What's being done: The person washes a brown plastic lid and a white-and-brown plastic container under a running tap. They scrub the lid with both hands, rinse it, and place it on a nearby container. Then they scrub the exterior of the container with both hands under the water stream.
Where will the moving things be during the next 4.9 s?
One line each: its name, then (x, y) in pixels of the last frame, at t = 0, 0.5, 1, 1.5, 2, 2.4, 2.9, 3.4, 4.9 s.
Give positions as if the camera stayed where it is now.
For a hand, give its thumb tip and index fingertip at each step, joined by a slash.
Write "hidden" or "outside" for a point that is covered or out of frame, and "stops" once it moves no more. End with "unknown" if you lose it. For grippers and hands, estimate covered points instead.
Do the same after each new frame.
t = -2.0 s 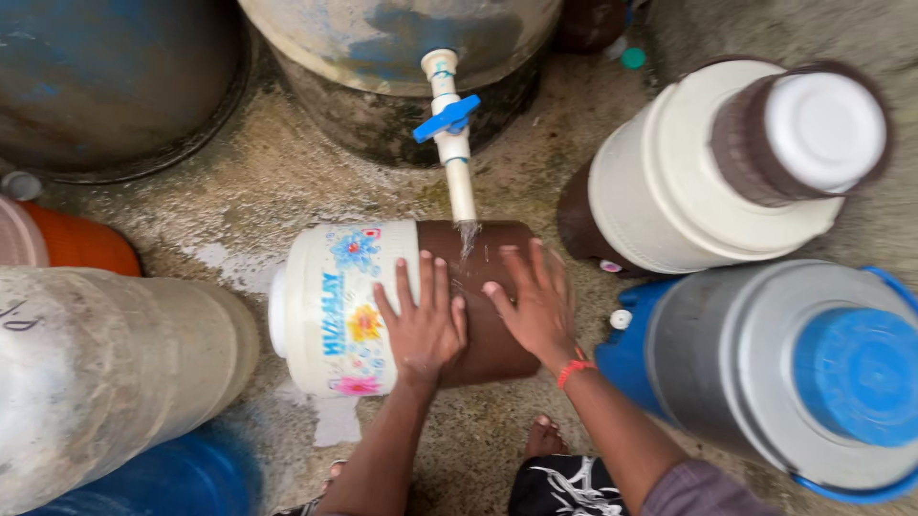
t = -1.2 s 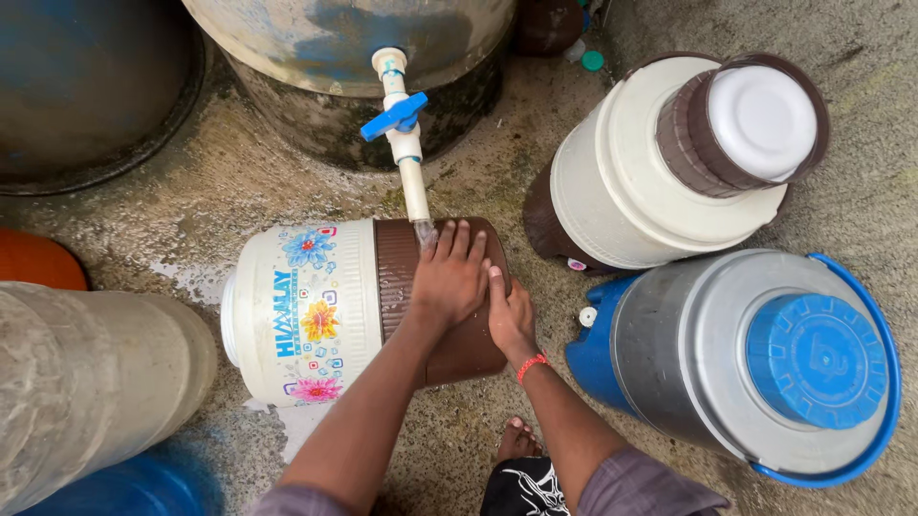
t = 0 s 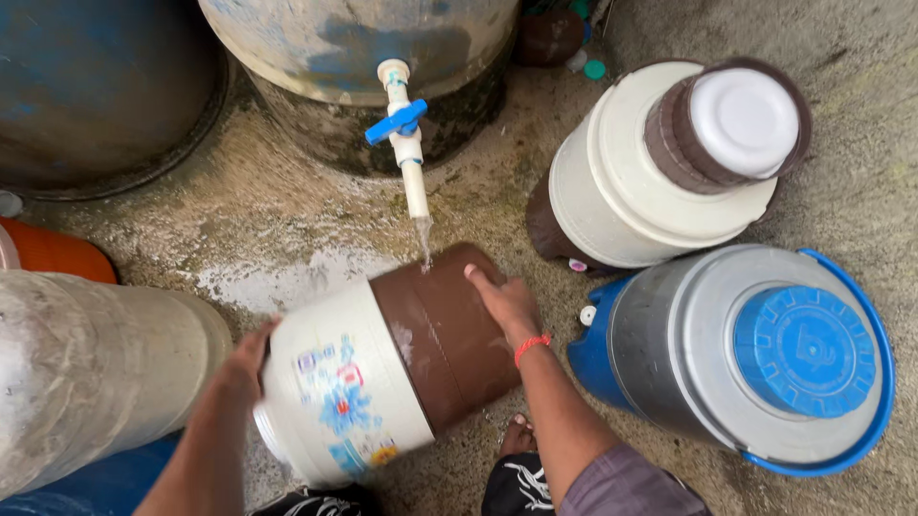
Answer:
white-and-brown water container with flower print: (393, 361) (378, 319) (385, 349) (382, 340) (378, 313) (378, 308) (373, 326) (353, 360) (357, 345)
left hand: (278, 313)/(292, 331) (261, 291)/(232, 307) (368, 356)/(330, 327) (359, 343)/(321, 320) (352, 283)/(317, 261) (357, 271)/(319, 251) (261, 291)/(265, 323) (196, 348)/(227, 373) (243, 331)/(202, 376)
right hand: (466, 274)/(490, 293) (485, 272)/(511, 263) (430, 260)/(436, 259) (397, 282)/(406, 257) (381, 326)/(395, 275) (464, 253)/(504, 235) (458, 287)/(473, 300) (375, 285)/(421, 290) (425, 280)/(453, 305)

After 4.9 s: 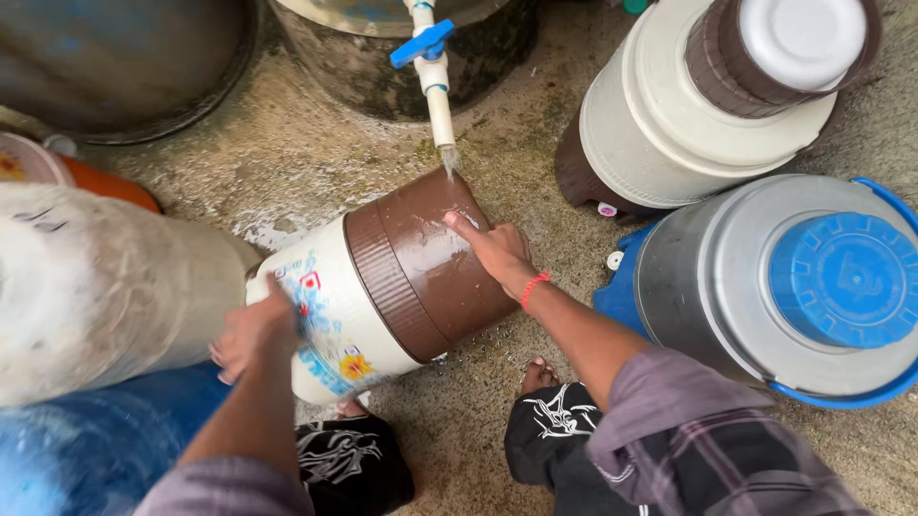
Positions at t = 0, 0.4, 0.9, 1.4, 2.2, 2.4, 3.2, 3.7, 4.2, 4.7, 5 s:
white-and-brown water container with flower print: (384, 287) (417, 305) (442, 350) (443, 333) (474, 331) (476, 332) (461, 319) (453, 315) (451, 305) (448, 298) (442, 300)
left hand: (279, 271)/(243, 312) (304, 352)/(338, 347) (361, 354)/(373, 360) (412, 221)/(412, 212) (454, 227)/(442, 242) (469, 224)/(454, 244) (448, 228)/(436, 235) (435, 227)/(427, 236) (428, 231)/(423, 237) (429, 230)/(424, 230) (423, 227)/(417, 234)
right hand: (450, 223)/(477, 252) (450, 217)/(493, 234) (402, 263)/(454, 240) (434, 214)/(447, 229) (518, 238)/(512, 248) (497, 253)/(487, 258) (461, 246)/(456, 247) (470, 255)/(470, 262) (429, 244)/(424, 225) (438, 253)/(408, 244) (432, 241)/(414, 226)

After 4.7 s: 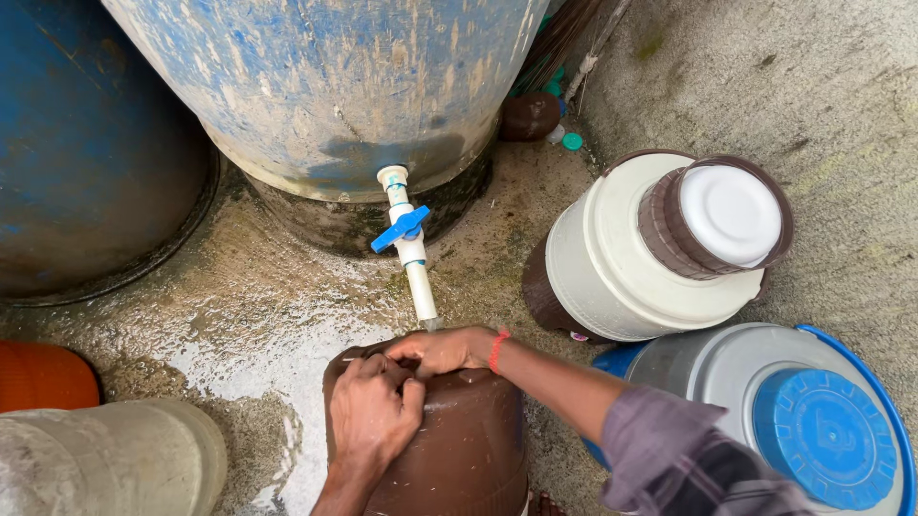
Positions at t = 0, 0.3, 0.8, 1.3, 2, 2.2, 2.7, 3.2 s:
white-and-brown water container with flower print: (433, 447) (427, 451) (394, 452) (382, 456) (392, 462) (386, 466) (403, 464) (409, 456)
left hand: (409, 380)/(403, 377) (404, 379)/(396, 382) (436, 379)/(428, 380) (397, 386)/(419, 378) (422, 370)/(419, 364) (424, 378)/(427, 376) (415, 367)/(404, 363) (302, 392)/(281, 401)
right hand: (415, 391)/(382, 383) (409, 378)/(387, 360) (427, 403)/(423, 405) (429, 390)/(434, 371) (438, 380)/(443, 359) (435, 378)/(444, 358) (440, 372)/(447, 356) (457, 323)/(449, 321)

